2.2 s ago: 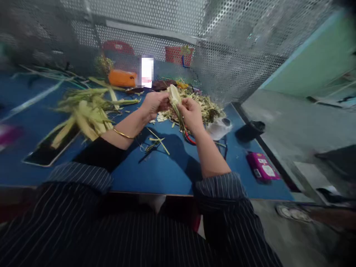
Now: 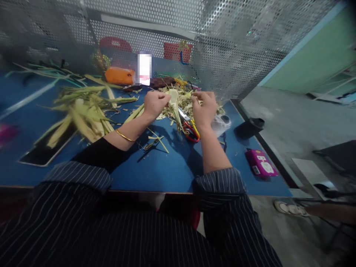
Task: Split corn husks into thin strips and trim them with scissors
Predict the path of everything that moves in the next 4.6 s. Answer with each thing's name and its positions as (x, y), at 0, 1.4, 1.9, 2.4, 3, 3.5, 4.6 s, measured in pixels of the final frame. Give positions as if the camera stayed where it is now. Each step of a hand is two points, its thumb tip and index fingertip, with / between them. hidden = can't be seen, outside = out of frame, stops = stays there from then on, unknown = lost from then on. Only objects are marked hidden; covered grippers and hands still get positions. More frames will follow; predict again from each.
corn husk bunch with stalk: hidden (177, 102) (157, 89) (116, 94) (118, 105) stops
single pale corn husk leaf: hidden hidden (204, 92) (197, 93) (164, 110) (141, 94) (160, 106)
right hand: (192, 98)/(193, 96) (183, 97)/(186, 100) (214, 87)/(213, 83) (204, 89)/(203, 96) (168, 112)/(172, 109) (219, 90)/(216, 92) (173, 105)/(172, 110)

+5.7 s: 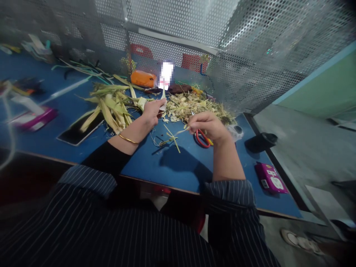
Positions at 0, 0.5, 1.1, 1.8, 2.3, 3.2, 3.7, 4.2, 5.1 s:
single pale corn husk leaf: (163, 102) (178, 109) (187, 120) (177, 106) (177, 110) (174, 109) (172, 110) (174, 107) (172, 110)
left hand: (167, 99)/(164, 103) (183, 110)/(178, 112) (188, 126)/(185, 128) (177, 117)/(174, 119) (179, 113)/(176, 117) (177, 121)/(174, 121) (173, 119)/(170, 119) (176, 117)/(175, 119) (174, 120)/(172, 119)
right hand: (190, 125)/(190, 129) (199, 103)/(197, 106) (197, 102)/(200, 111) (175, 123)/(172, 120) (178, 120)/(177, 120) (177, 119)/(181, 117) (177, 120)/(173, 121) (179, 119)/(177, 120) (178, 120)/(181, 117)

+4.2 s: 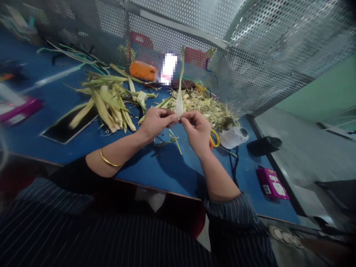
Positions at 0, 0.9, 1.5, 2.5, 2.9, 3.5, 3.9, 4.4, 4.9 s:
single pale corn husk leaf: (179, 105) (176, 108) (172, 120) (178, 121) (178, 120) (177, 120) (177, 120) (178, 120) (178, 115)

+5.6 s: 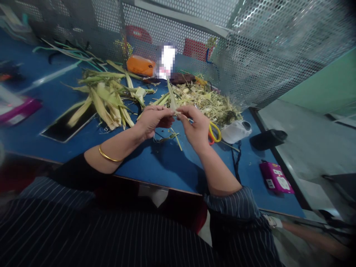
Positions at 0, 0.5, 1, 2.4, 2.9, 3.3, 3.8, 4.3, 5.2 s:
single pale corn husk leaf: (173, 105) (176, 105) (179, 107) (177, 108) (178, 109) (178, 110) (178, 109) (180, 111) (177, 114)
right hand: (180, 115)/(177, 113) (180, 115)/(179, 116) (180, 113)/(186, 110) (181, 114)/(180, 112) (180, 115)/(181, 116) (180, 115)/(181, 113) (180, 115)/(179, 117) (180, 114)/(186, 110) (179, 113)/(181, 113)

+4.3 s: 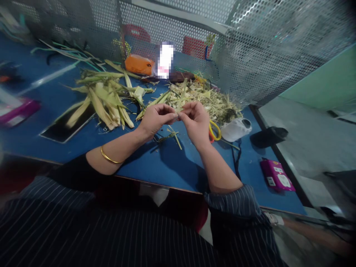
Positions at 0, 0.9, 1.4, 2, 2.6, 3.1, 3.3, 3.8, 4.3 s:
single pale corn husk leaf: (179, 110) (175, 112) (176, 112) (170, 111) (164, 97) (162, 97) (164, 102) (164, 103) (166, 109)
red and yellow scissors: (213, 131) (213, 131) (213, 131) (202, 121) (198, 120) (186, 125) (185, 126) (184, 125) (187, 115)
left hand: (179, 115)/(175, 114) (178, 111)/(173, 113) (176, 113)/(172, 113) (171, 108)/(168, 108) (164, 100)/(161, 101) (162, 101)/(158, 99) (165, 104)/(162, 102) (166, 106)/(162, 104) (167, 106)/(165, 105)
right hand: (179, 113)/(185, 109) (178, 112)/(180, 112) (182, 109)/(181, 111) (203, 126)/(206, 121) (197, 128)/(198, 113) (181, 135)/(184, 118) (179, 134)/(179, 121) (179, 131)/(177, 126) (187, 121)/(194, 108)

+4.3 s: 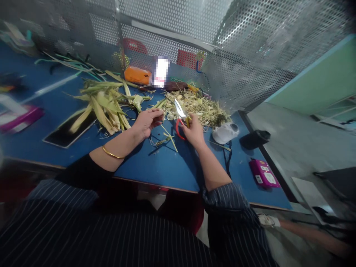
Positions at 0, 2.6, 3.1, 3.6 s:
white glue gun: (225, 133) (215, 131) (218, 129) (220, 129)
left hand: (163, 113)/(162, 112) (178, 122)/(178, 121) (169, 111)/(166, 108) (167, 113)/(165, 109)
right hand: (182, 126)/(188, 114) (214, 129)/(218, 120) (218, 125)/(224, 121) (220, 132)/(225, 115)

